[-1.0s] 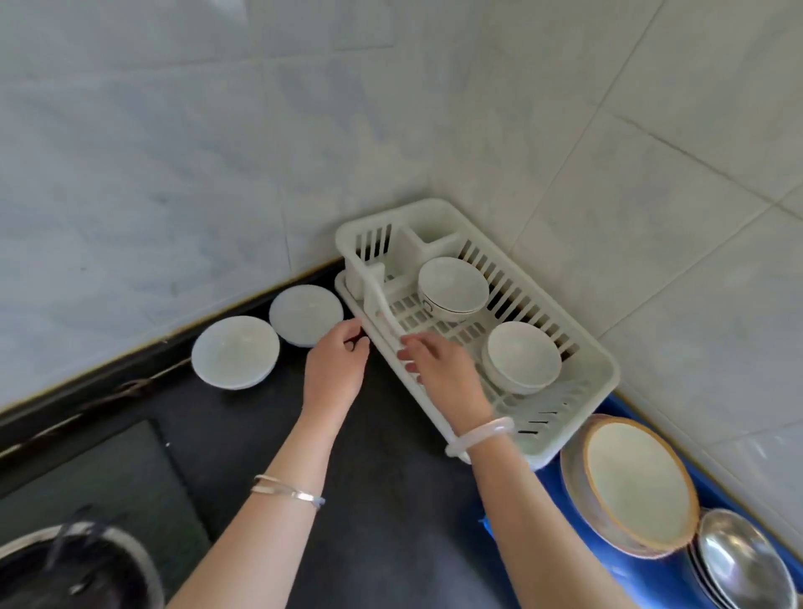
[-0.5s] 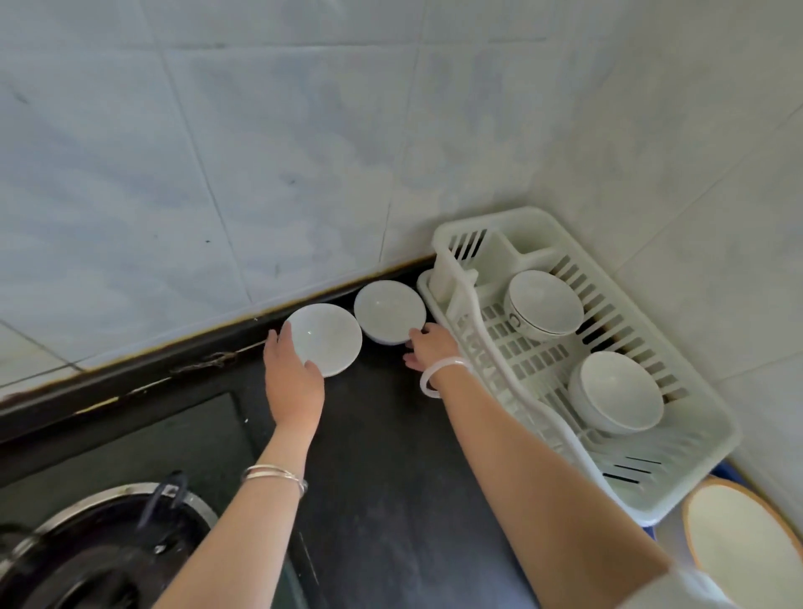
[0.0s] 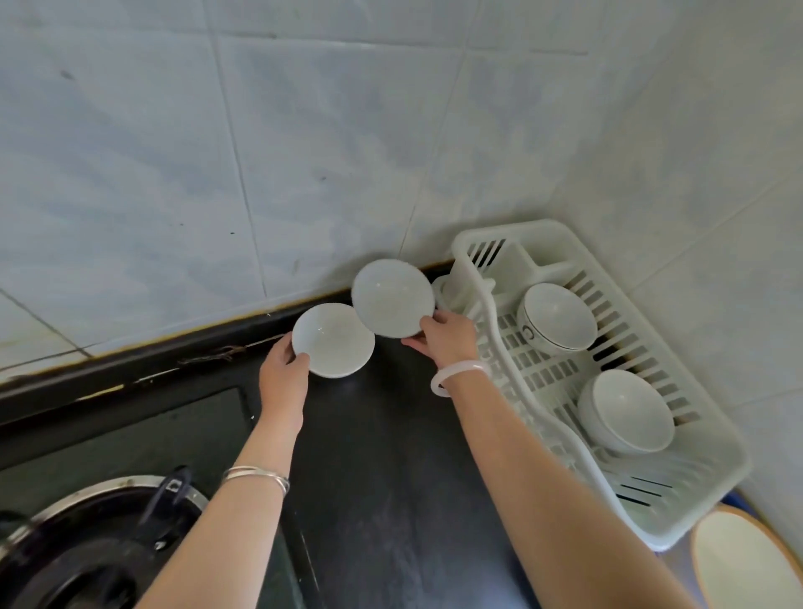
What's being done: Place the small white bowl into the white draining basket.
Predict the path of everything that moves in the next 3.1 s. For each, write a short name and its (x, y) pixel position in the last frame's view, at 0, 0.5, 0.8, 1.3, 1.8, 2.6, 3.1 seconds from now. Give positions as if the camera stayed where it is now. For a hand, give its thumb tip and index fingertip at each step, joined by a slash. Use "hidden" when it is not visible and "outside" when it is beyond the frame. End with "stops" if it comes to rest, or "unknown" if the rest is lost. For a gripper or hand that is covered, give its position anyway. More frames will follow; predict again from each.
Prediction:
small white bowl: (393, 298) (336, 333) (336, 333) (377, 323) (568, 323) (550, 378) (551, 377)
small white bowl: (333, 339) (334, 346) (335, 345) (376, 337) (563, 336) (547, 387) (548, 387)
left hand: (304, 359)/(299, 330) (289, 333)/(293, 332) (298, 340)/(297, 329) (338, 325)/(336, 305) (529, 316)/(529, 299) (521, 360)/(524, 353) (537, 348)/(527, 348)
right hand: (420, 325)/(415, 318) (379, 334)/(375, 341) (374, 340)/(374, 339) (423, 297)/(417, 324) (629, 304)/(607, 336) (587, 391)/(572, 409) (583, 398)/(580, 408)

